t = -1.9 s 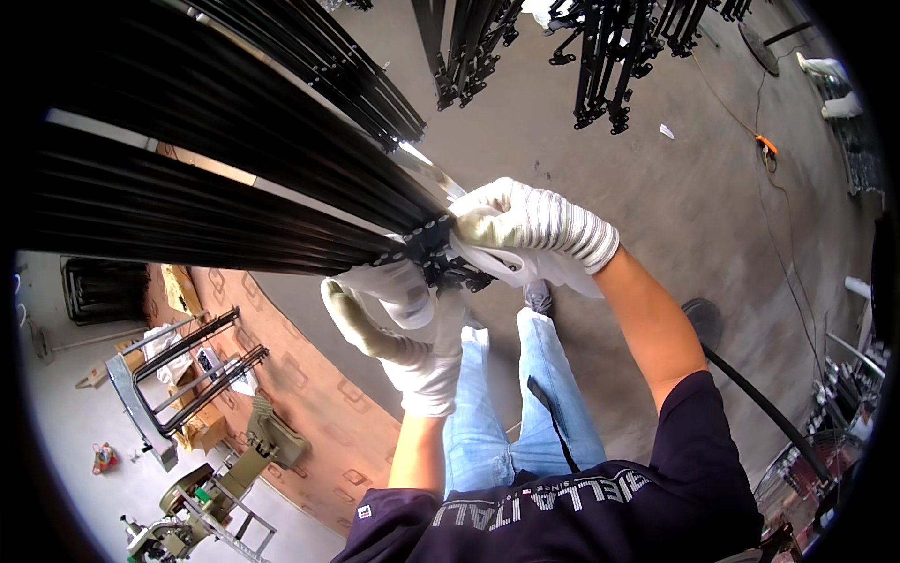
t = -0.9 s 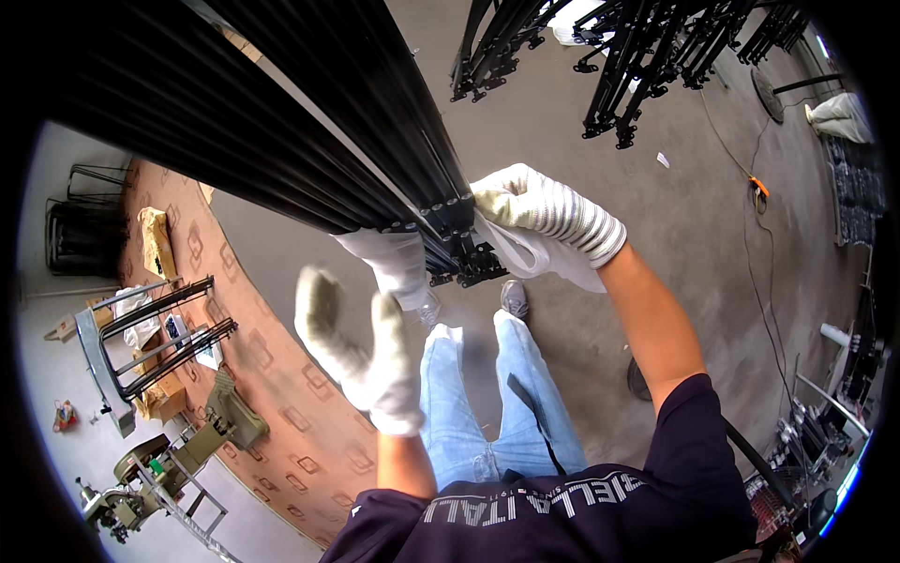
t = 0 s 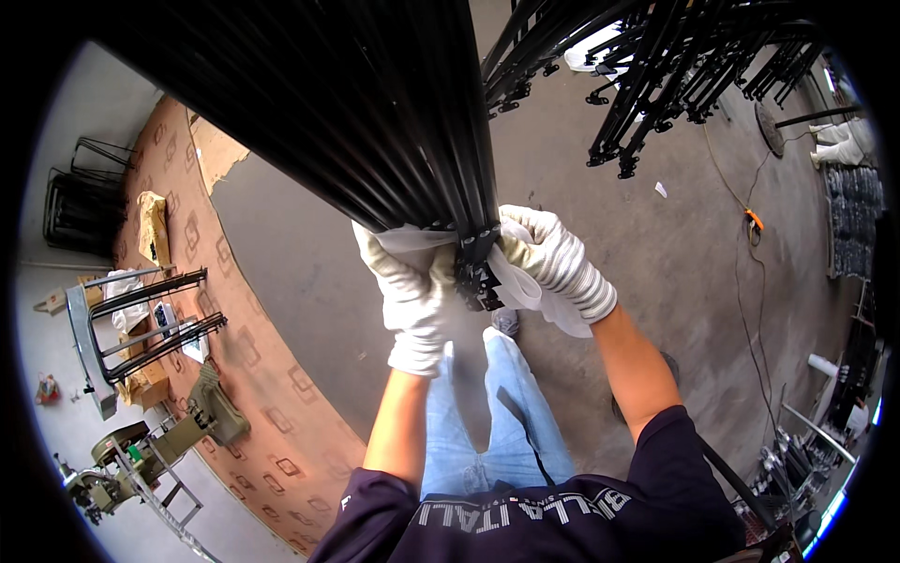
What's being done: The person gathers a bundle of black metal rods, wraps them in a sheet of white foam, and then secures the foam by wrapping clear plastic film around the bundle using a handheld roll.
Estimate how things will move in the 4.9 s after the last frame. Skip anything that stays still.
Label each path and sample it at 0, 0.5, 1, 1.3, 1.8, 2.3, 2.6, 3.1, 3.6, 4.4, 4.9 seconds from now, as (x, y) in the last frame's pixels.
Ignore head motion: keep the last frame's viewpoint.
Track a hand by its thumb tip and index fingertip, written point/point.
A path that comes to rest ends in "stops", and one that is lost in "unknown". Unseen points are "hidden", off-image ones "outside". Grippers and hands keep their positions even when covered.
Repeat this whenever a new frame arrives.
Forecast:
bundle of black metal rods: (345, 91) (364, 75) (353, 59) (333, 47) (344, 46) (405, 47) (422, 40) (403, 52) (405, 61) (445, 50) (435, 58)
white foam sheet: (471, 260) (496, 267) (509, 323) (535, 274) (491, 349) (442, 246) (500, 284) (493, 284) (455, 288) (438, 313) (433, 303)
left hand: (441, 249)/(355, 220) (450, 231)/(384, 195) (495, 224)/(416, 201) (498, 219)/(419, 204) (464, 268)/(401, 205) (435, 262)/(413, 220) (467, 288)/(460, 267) (472, 287)/(464, 261) (460, 318)/(460, 300) (408, 269)/(396, 242) (412, 304)/(338, 208)
right hand: (492, 237)/(473, 236) (498, 249)/(485, 247) (490, 262)/(482, 259) (573, 218)/(563, 231) (511, 290)/(477, 261) (459, 363)/(445, 268) (513, 234)/(514, 183) (468, 248)/(485, 204) (436, 235)/(450, 204) (452, 231)/(474, 192) (434, 243)/(458, 193)

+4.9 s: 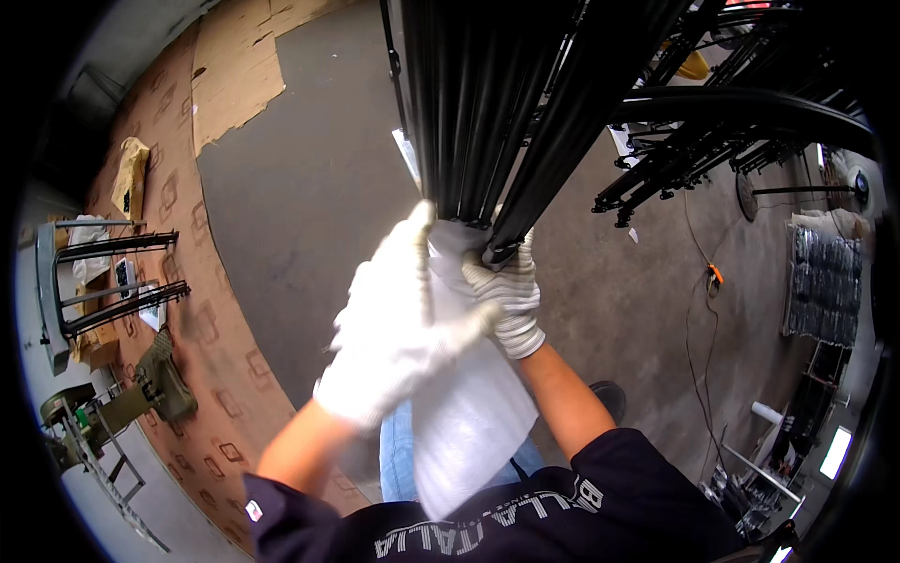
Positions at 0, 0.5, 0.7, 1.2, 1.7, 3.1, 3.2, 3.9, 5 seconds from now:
bundle of black metal rods: (513, 91) (568, 87) (632, 99) (662, 131) (641, 150) (648, 153) (648, 152) (678, 143) (578, 114)
white foam sheet: (457, 310) (459, 286) (480, 275) (470, 275) (459, 272) (478, 249) (479, 249) (460, 255) (498, 275)
left hand: (471, 310)/(417, 209) (455, 261)/(450, 216) (469, 259)/(459, 214) (461, 331)/(470, 312) (445, 312)/(444, 301) (467, 262)/(464, 231) (478, 266)/(470, 230) (430, 218)/(442, 214) (575, 246)/(604, 246)
right hand: (468, 255)/(499, 217) (482, 261)/(515, 246) (493, 260)/(532, 242) (500, 293)/(515, 274) (482, 293)/(510, 264) (463, 266)/(522, 230) (453, 262)/(523, 228) (485, 243)/(548, 230) (564, 279)/(569, 239)

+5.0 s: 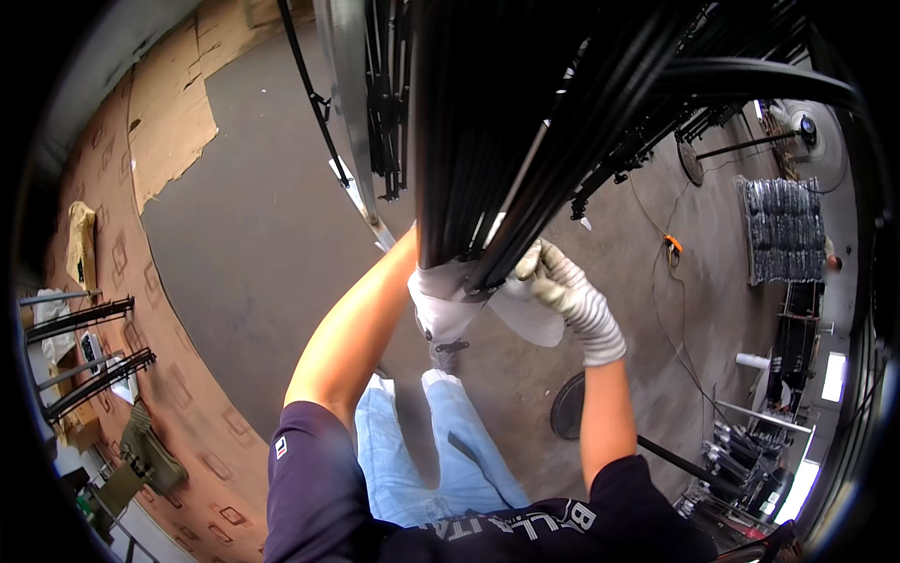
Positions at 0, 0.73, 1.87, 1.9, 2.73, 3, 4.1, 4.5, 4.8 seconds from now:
bundle of black metal rods: (513, 113) (482, 116) (448, 86) (451, 89) (470, 102) (468, 91) (451, 110) (447, 107) (349, 93)
white foam sheet: (457, 298) (482, 281) (501, 273) (502, 274) (506, 265) (492, 242) (472, 239) (460, 235) (390, 217)
left hand: (533, 253)/(562, 245) (495, 276)/(469, 218) (466, 295)/(458, 230) (468, 297)/(459, 233) (516, 285)/(448, 247) (506, 287)/(469, 262) (449, 212)/(436, 193) (469, 275)/(428, 223) (366, 194)/(389, 188)
right hand: (527, 289)/(523, 245) (585, 441)/(613, 425) (539, 266)/(528, 250) (532, 267)/(522, 249) (550, 296)/(555, 284) (491, 278)/(504, 274) (458, 260)/(505, 205) (487, 248)/(488, 201) (555, 238)/(504, 217)

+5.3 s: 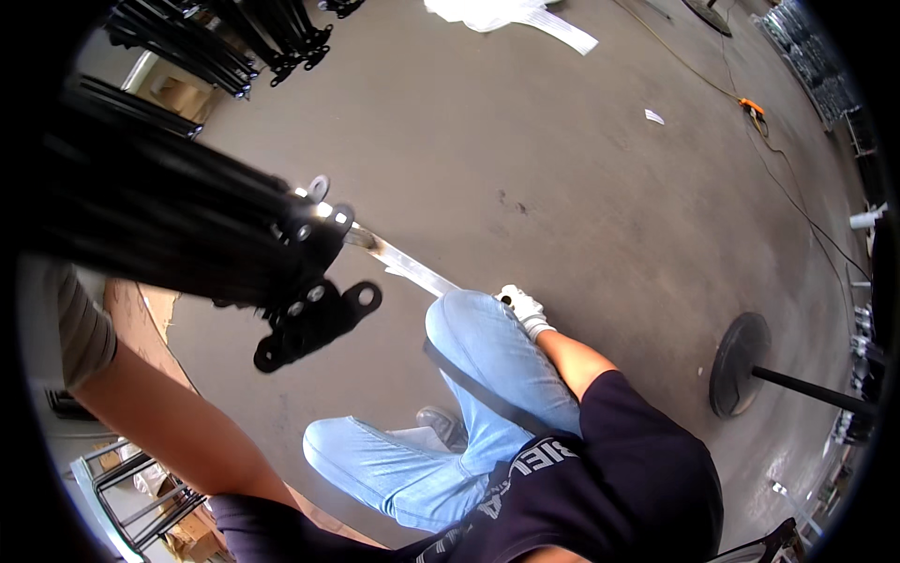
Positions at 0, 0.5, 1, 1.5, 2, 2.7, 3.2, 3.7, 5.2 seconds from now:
white foam sheet: (116, 198) (88, 85) hidden hidden hidden hidden hidden hidden hidden
roll of clear plastic film: (506, 300) outside hidden hidden hidden hidden hidden hidden hidden

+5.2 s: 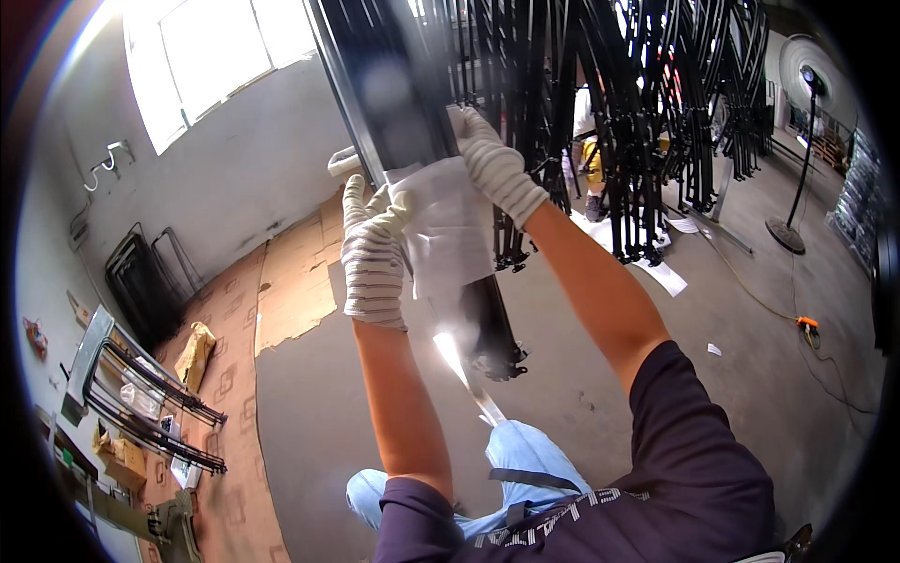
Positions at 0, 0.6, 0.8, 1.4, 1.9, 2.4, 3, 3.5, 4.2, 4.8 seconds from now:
bundle of black metal rods: (401, 106) (400, 110) (404, 112) (371, 92) (386, 119) (409, 120) (395, 120) (400, 125) (407, 120) (402, 105)
white foam sheet: (444, 225) (446, 229) (448, 236) (409, 275) (438, 248) (455, 238) (434, 238) (437, 234) stops
roll of clear plastic film: (461, 134) (501, 163) (496, 168) (335, 174) (371, 205) (389, 203) (371, 188) (374, 198) (364, 199) (470, 174)
left hand: (398, 190)/(372, 175) (414, 190)/(408, 175) (409, 187)/(394, 168) (349, 225)/(374, 192) (408, 213)/(390, 179) (410, 202)/(412, 187) (387, 168)/(389, 170) (416, 213)/(409, 197) (388, 206)/(404, 213) (424, 201)/(434, 204)
right hand: (427, 148)/(442, 123) (500, 133)/(479, 131) (455, 149)/(473, 134) (376, 215)/(371, 169) (398, 168)/(421, 137) (415, 164)/(414, 168) (405, 168)/(415, 166) (420, 197)/(424, 177) (428, 197)/(417, 180) (482, 155)/(451, 163)

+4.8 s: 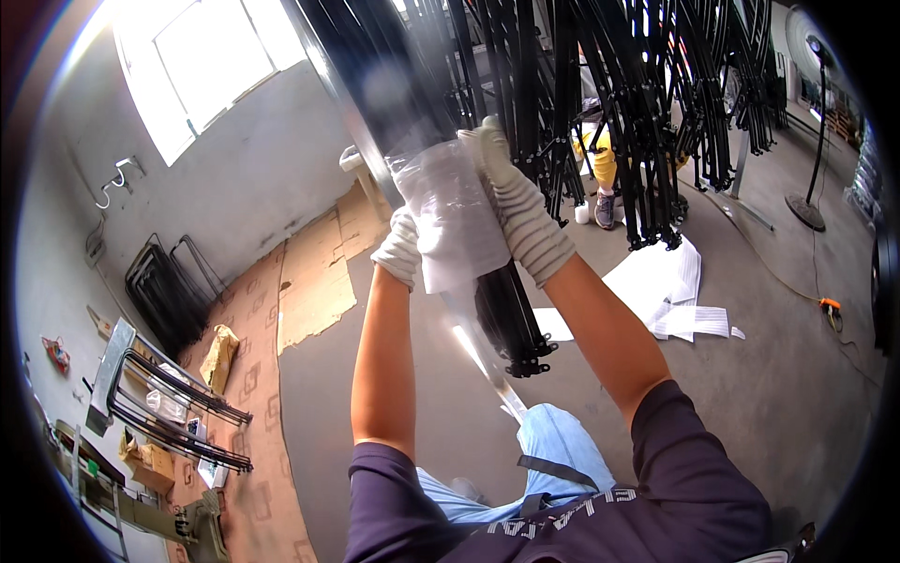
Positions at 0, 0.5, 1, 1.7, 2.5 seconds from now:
bundle of black metal rods: (401, 91) (432, 92) (443, 68) (432, 81) (411, 86)
white foam sheet: (453, 214) (483, 207) (506, 201) (488, 196) (471, 211)
roll of clear plastic film: (481, 158) (551, 172) (599, 189) (454, 299) (521, 222)
left hand: (436, 187)/(448, 190) (439, 203)/(453, 174) (515, 271)/(444, 208) (449, 314)/(456, 261) (481, 235)/(474, 206)
right hand: (489, 136)/(459, 147) (512, 165)/(535, 149) (582, 160)/(559, 129) (470, 347)/(483, 264) (520, 206)/(485, 224)

